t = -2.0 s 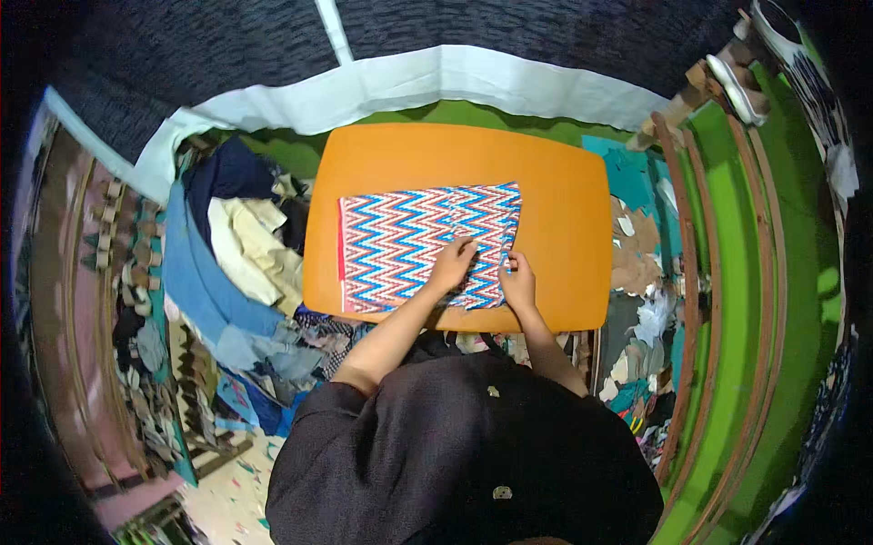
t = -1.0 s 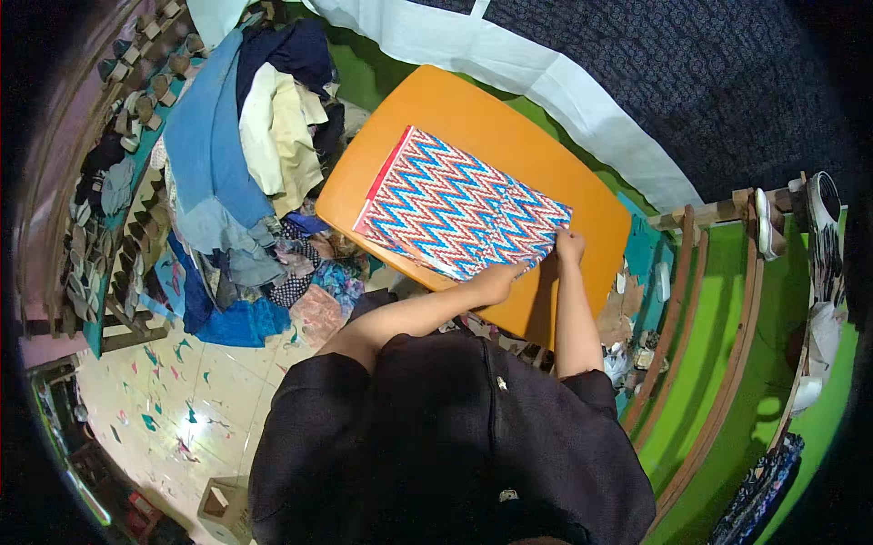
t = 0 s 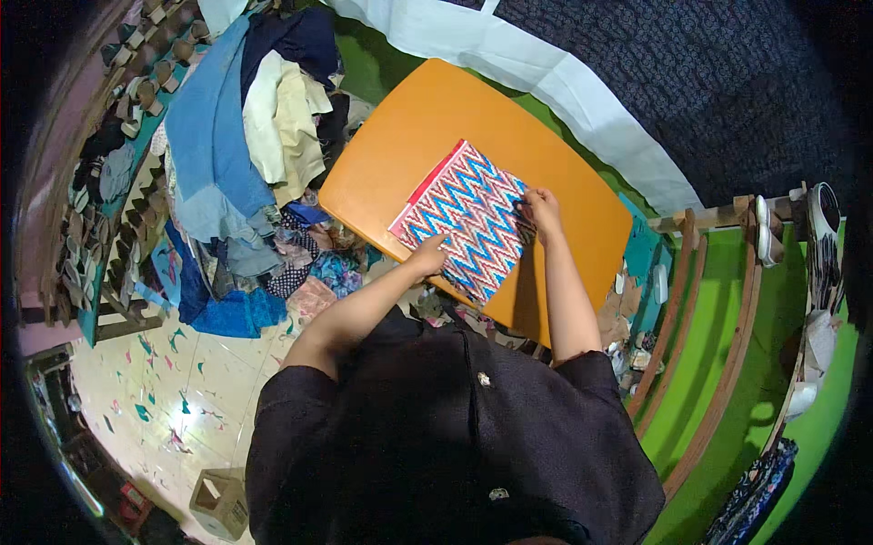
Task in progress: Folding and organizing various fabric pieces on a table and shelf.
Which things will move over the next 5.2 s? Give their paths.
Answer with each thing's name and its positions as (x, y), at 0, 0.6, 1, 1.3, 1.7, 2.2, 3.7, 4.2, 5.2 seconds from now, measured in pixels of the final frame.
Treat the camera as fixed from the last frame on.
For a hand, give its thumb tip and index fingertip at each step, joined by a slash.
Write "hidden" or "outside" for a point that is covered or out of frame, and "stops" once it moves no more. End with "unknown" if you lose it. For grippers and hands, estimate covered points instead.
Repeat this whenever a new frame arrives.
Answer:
red, white and blue zigzag fabric: (467, 222) (472, 221) (470, 216) (472, 217) (491, 243) (460, 250) (490, 310) (525, 391) outside
left hand: (446, 256)/(451, 237) (466, 258)/(458, 237) (498, 283)/(487, 263) (498, 282)/(496, 268) (510, 287)/(508, 277) (425, 275)/(421, 271) (488, 265)/(524, 234) (510, 351)/(509, 334) (573, 482)/(587, 506)
right hand: (528, 191)/(527, 193) (514, 243)/(516, 251) (506, 239)/(503, 236) (517, 234)/(518, 234) (535, 235)/(543, 226) (478, 227)/(488, 213) (495, 294)/(493, 269) (546, 426)/(549, 400) outside

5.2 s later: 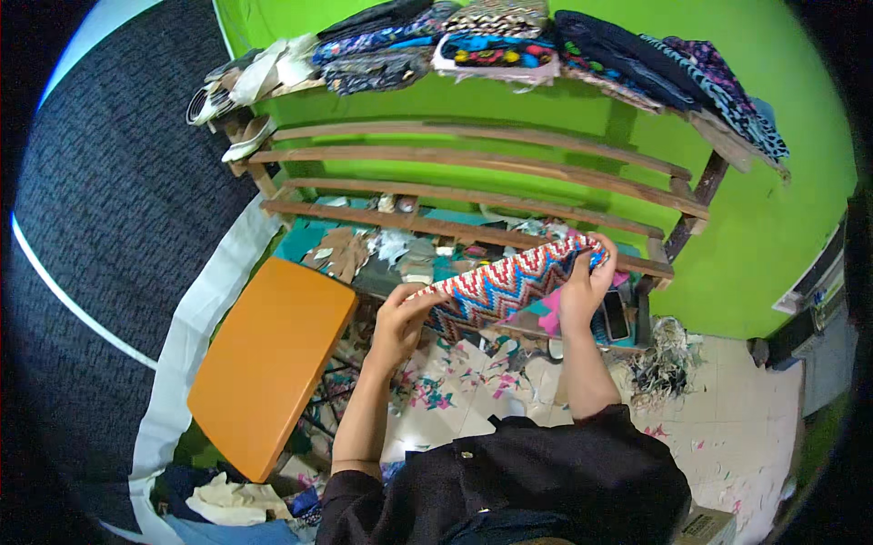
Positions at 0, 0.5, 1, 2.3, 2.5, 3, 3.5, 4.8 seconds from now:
red, white and blue zigzag fabric: (505, 285) (719, 154) (741, 51) (729, 93) (729, 93) hidden hidden hidden
light blue denim fabric: (232, 533) (232, 533) (232, 533) (232, 533) (232, 533) (232, 533) (232, 533) outside
left hand: (429, 309)/(443, 293) (653, 203)/(674, 192) (730, 92)/(732, 74) (618, 156)/(617, 128) (525, 244)/(524, 219) (432, 459)/(408, 467) (415, 508)/(397, 518) outside
right hand: (583, 251)/(591, 235) (784, 128)/(795, 126) unknown

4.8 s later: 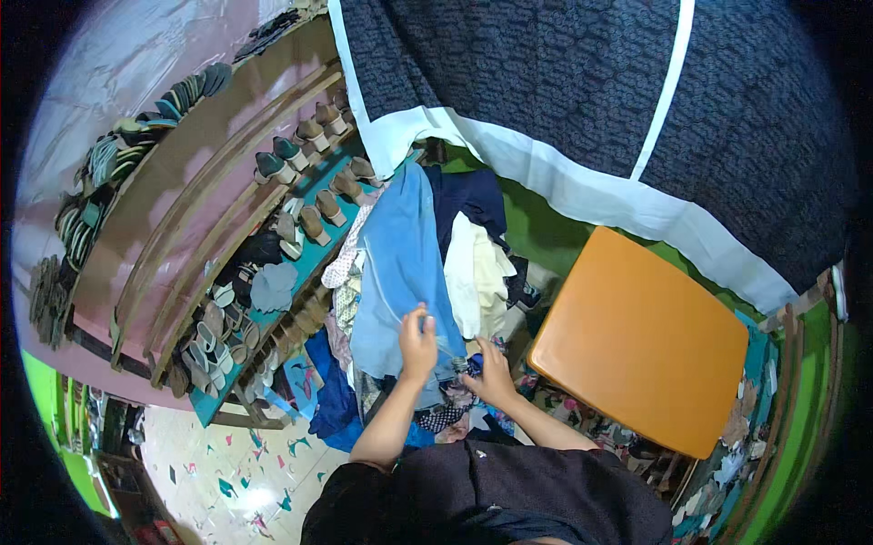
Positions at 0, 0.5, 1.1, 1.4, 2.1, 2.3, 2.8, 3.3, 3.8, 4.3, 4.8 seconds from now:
light blue denim fabric: (404, 259) (407, 351) (484, 515) (555, 508) outside outside outside outside (656, 527) (627, 493) (676, 454)
left hand: (429, 322)/(425, 318) (462, 425)/(458, 416) outside/(568, 535) (578, 542)/(591, 525) (603, 514)/(621, 500) (626, 531)/(645, 506) (630, 531)/(649, 524) outside/(668, 537) (562, 514)/(575, 505) (558, 437)/(566, 426) (609, 311)/(596, 317)
right hand: (465, 379)/(478, 343) (500, 434)/(498, 421) outside/(569, 532) outside/(656, 543) unknown

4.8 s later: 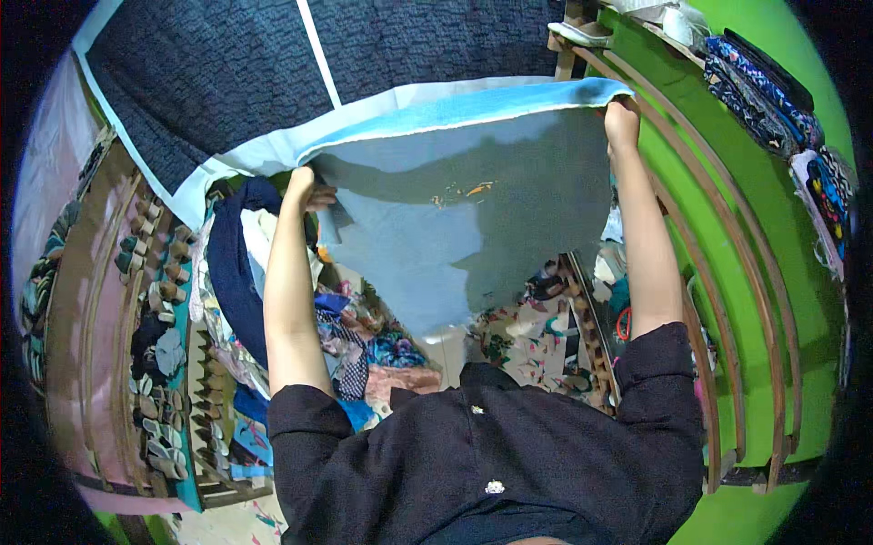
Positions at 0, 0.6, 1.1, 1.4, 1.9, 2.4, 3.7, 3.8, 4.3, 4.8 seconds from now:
light blue denim fabric: (450, 218) (436, 117) (418, 97) (421, 111) (430, 173) (420, 198) (407, 135) (403, 125) (405, 143) (405, 148)
left hand: (302, 174)/(312, 189) (314, 45)/(331, 45) (330, 13)/(348, 10) (343, 69)/(337, 64) (320, 216)/(325, 208) (379, 244)/(357, 233) (320, 108)/(312, 107) (311, 97)/(298, 97) (315, 149)/(312, 151) (309, 135)/(306, 140)
right hand: (603, 93)/(597, 88) (540, 58)/(553, 13) (526, 34)/(529, 2) (507, 70)/(515, 45) (542, 180)/(538, 177) (480, 238)/(499, 218) (514, 85)/(513, 84) (520, 72)/(518, 70) (527, 72)/(526, 69) (526, 104)/(523, 103)

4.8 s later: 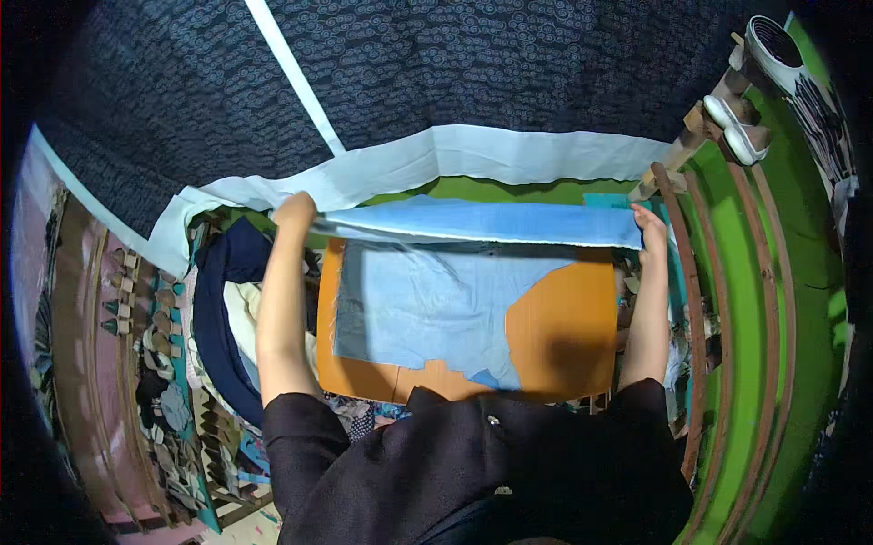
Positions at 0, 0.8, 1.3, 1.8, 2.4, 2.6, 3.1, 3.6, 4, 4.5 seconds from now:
light blue denim fabric: (447, 266) (443, 223) (460, 280) (466, 305) (463, 308) (456, 305) (456, 295) (461, 317) (442, 401) outside
left hand: (302, 208)/(299, 210) (300, 199)/(304, 195) (316, 262)/(320, 256) (293, 336)/(293, 326) (346, 366)/(331, 343) (362, 368)/(353, 337) (368, 354)/(370, 334) (355, 382)/(359, 367) (320, 432)/(314, 422) (262, 510)/(261, 514)
right hand: (634, 211)/(629, 203) (645, 211)/(645, 198) (606, 270)/(604, 261) (620, 337)/(621, 327) (540, 382)/(551, 356) (505, 393)/(511, 367) (526, 368)/(513, 357) (544, 391)/(532, 379) (536, 444)/(532, 438) (554, 533)/(564, 524)

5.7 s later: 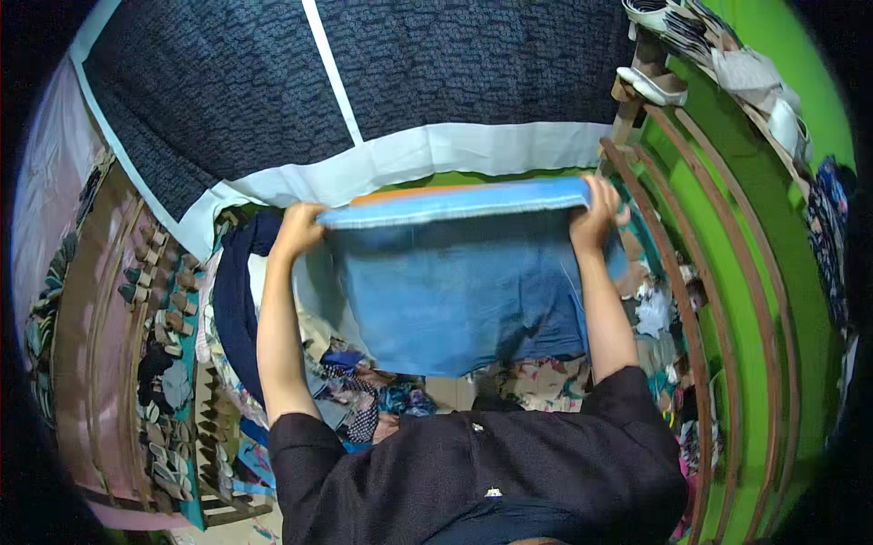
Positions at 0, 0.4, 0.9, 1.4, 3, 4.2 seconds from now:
left hand: (326, 224)/(335, 205) (439, 292)/(434, 266) (429, 298)/(429, 279) (394, 355)/(395, 325) (334, 283)/(332, 282) (391, 248)/(388, 239)
right hand: (582, 199)/(590, 179) (511, 260)/(523, 233) (517, 296)/(521, 276) (535, 339)/(548, 307) (610, 282)/(611, 280) (523, 236)/(524, 227)

